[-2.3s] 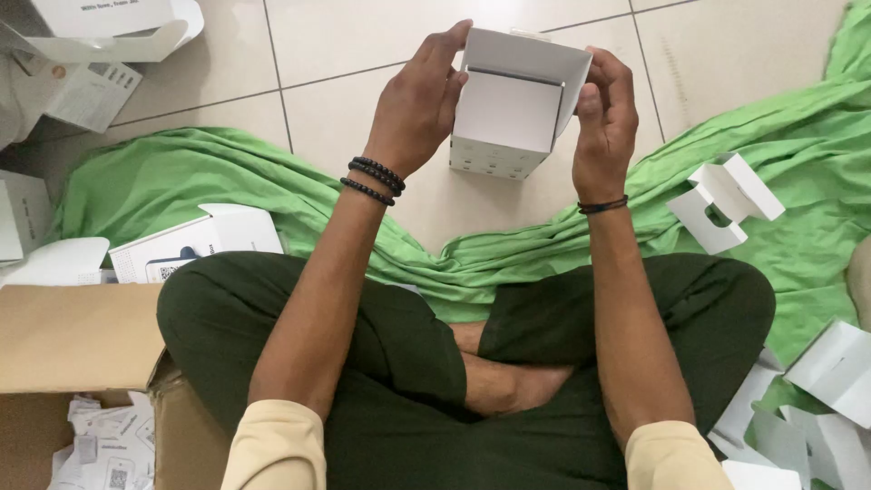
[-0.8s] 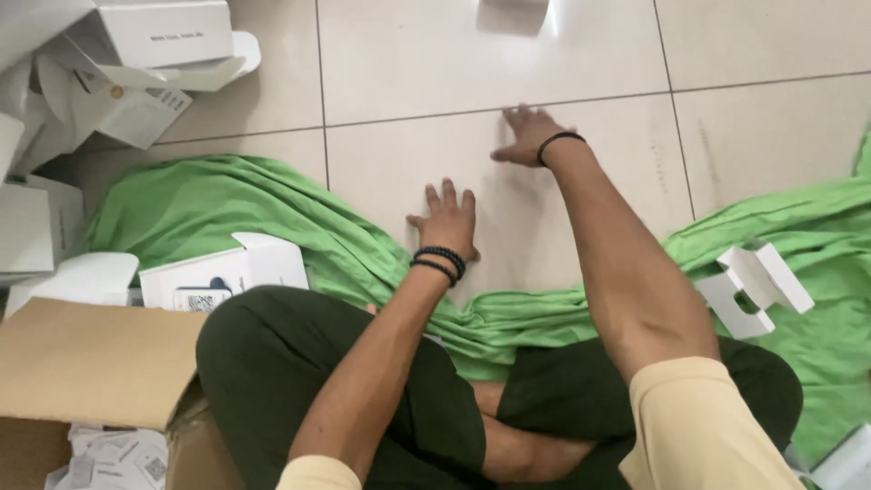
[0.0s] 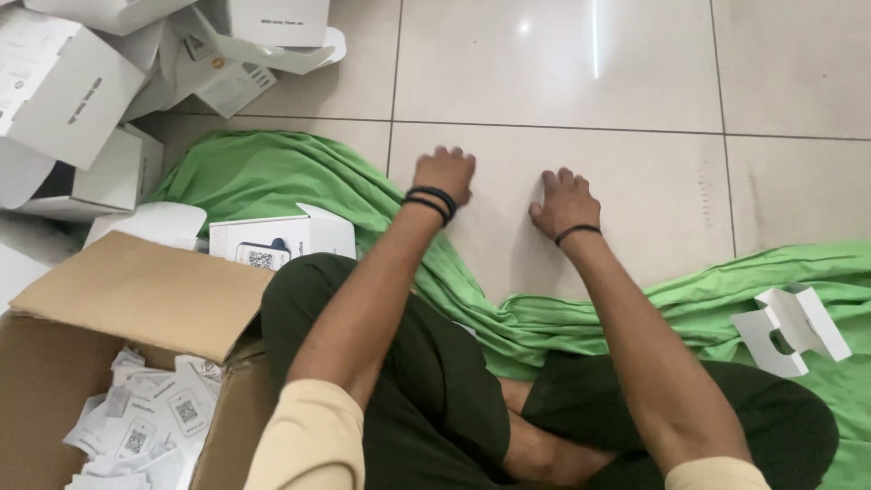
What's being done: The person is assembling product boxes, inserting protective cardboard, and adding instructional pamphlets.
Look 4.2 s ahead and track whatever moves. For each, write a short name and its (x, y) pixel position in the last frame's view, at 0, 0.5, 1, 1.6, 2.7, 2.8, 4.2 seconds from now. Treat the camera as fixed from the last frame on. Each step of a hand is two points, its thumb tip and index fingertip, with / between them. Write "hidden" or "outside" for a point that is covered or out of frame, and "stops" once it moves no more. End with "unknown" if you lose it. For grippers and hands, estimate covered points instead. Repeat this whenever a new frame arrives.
white product box: (279, 22) (284, 7) (327, 9) (596, 208) (538, 201) (564, 197) (565, 192)
white product box: hidden hidden (481, 122) (516, 115) (436, 67) (453, 65) (454, 66)
left hand: (462, 187)/(464, 166) (294, 74)/(292, 59) (497, 8)/outside (539, 46)/(528, 35) (412, 88)/(405, 42) (456, 110)/(458, 56) (174, 362)/(107, 340)
right hand: (530, 214)/(546, 173) (513, 239)/(527, 205) (553, 220)/(560, 200) (605, 222)/(641, 190) (570, 244)/(603, 187) (586, 239)/(629, 187) (118, 353)/(85, 321)

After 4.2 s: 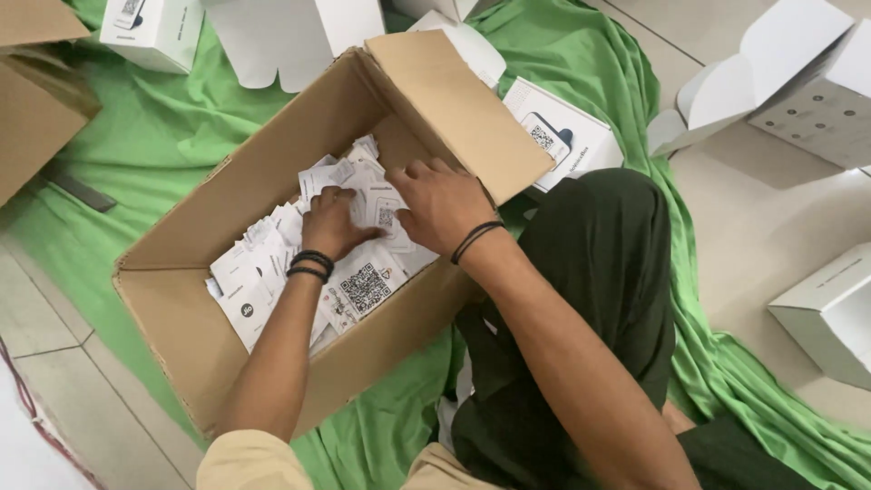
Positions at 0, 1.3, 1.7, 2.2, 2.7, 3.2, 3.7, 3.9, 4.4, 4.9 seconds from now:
bunch of white Jio pamphlets: hidden (392, 155) (390, 154) (434, 126) (429, 135) (684, 107) outside outside outside outside
small white packet: hidden hidden hidden hidden hidden (521, 76) outside outside (845, 345) outside
left hand: (386, 236)/(354, 189) (329, 163)/(323, 147) (357, 172)/(356, 153) (327, 210)/(313, 186) (344, 180)/(335, 165) (532, 92)/(511, 89) outside outside outside outside
right hand: (399, 216)/(393, 176) (416, 168)/(401, 162) (395, 182)/(405, 129) (430, 141)/(437, 112) (425, 152)/(435, 126) (688, 111)/(693, 80) outside outside outside outside

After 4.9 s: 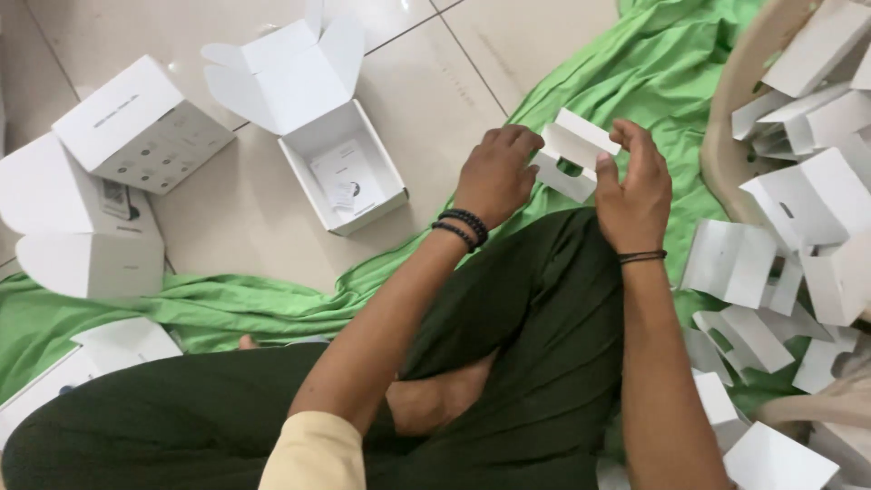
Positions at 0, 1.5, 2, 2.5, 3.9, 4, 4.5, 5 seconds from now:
small white cardboard insert with cutout: (574, 154) (338, 164) (322, 155) (435, 196) (435, 196) (435, 196) hidden hidden
large white folded cardboard insert: hidden hidden hidden hidden outside outside (308, 231) (276, 194)
left hand: (530, 166)/(534, 143) (318, 193)/(320, 194) (347, 171)/(349, 166) (808, 465)/(851, 462) (735, 488)/(758, 369) (652, 426)/(671, 310) (334, 191)/(311, 146) (326, 179)/(294, 123)
right hand: (602, 157)/(617, 124) (401, 233)/(375, 220) (420, 230)/(398, 203) (806, 488)/(838, 481) outside (777, 436)/(744, 407) (402, 178)/(401, 104) (384, 135)/(373, 100)

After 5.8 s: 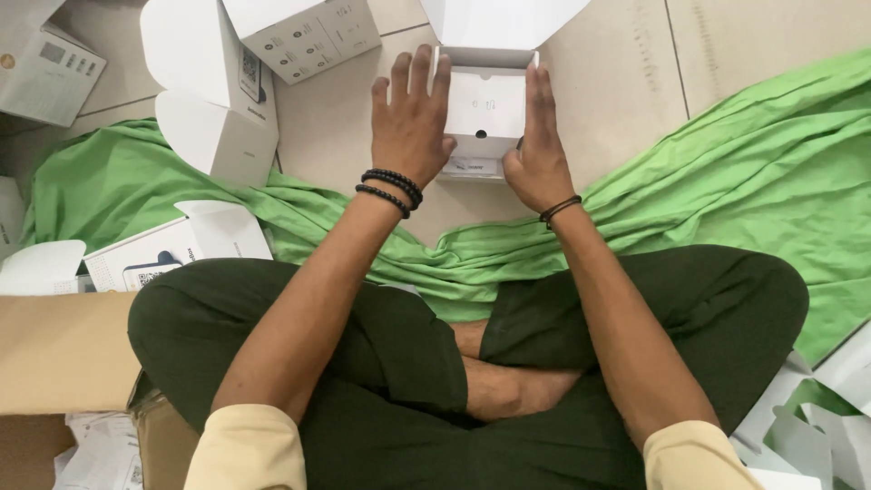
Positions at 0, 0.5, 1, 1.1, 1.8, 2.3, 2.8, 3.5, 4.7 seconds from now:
white product box: (483, 120) (483, 120) (479, 139) (489, 139) (491, 134) (495, 152) (506, 122) (520, 107) (515, 104)
large white folded cardboard insert: (483, 109) (493, 127) (493, 127) (493, 127) (493, 127) hidden hidden hidden hidden
left hand: (449, 135)/(441, 57) (486, 99)/(418, 15) (399, 42)/(426, 29) (382, 37)/(434, 35) (426, 57)/(448, 74) (468, 132)/(442, 87) (457, 96)/(455, 123) (468, 97)/(461, 90) (464, 96)/(459, 85)
right hand: (516, 147)/(533, 67) (527, 124)/(568, 55) outside/(552, 25) (632, 7)/(579, 45) (616, 64)/(569, 57) (529, 137)/(542, 86) (590, 97)/(573, 97) (617, 82)/(585, 75) (586, 99)/(593, 49)

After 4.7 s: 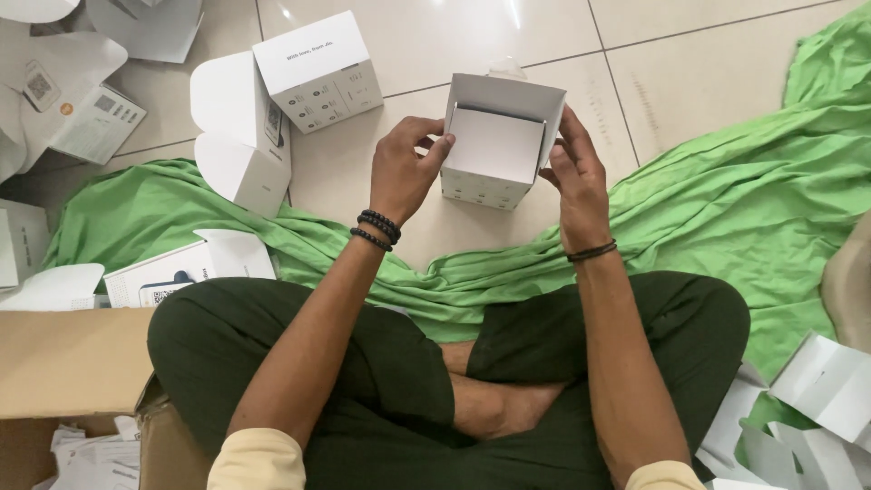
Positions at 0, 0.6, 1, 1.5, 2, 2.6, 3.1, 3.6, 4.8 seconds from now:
white product box: (495, 147) (493, 155) (492, 150) (504, 107) (523, 140) hidden hidden hidden hidden
white product box: (317, 72) (317, 72) (317, 72) (317, 72) (317, 72) (317, 72) (362, 110) (481, 180) (454, 171)
left hand: (450, 138)/(445, 128) (457, 153)/(453, 111) (467, 160)/(445, 120) (460, 165)/(457, 143) (454, 149)/(451, 139) (420, 107)/(401, 73) (369, 149)/(338, 76) (433, 187)/(443, 177) (830, 371)/(870, 363)
right hand: (557, 146)/(562, 104) (551, 164)/(551, 119) (525, 162)/(545, 126) (522, 174)/(535, 153) (552, 168)/(547, 161) (475, 147)/(473, 135) (473, 156)/(471, 145) (561, 168)/(541, 162) (865, 424)/outside

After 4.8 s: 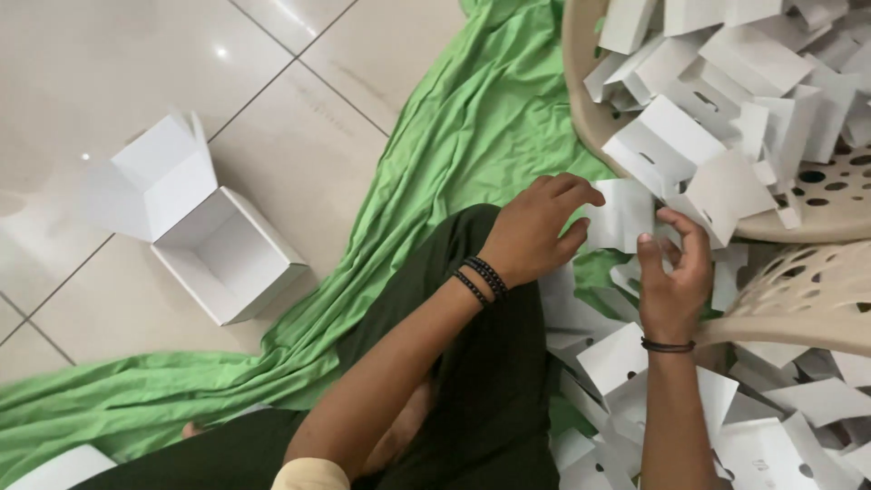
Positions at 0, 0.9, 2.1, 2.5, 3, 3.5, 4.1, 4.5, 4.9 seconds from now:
left hand: (580, 226)/(595, 202) outside outside outside outside outside outside outside outside
right hand: (642, 238)/(660, 215) outside outside outside outside outside outside outside outside

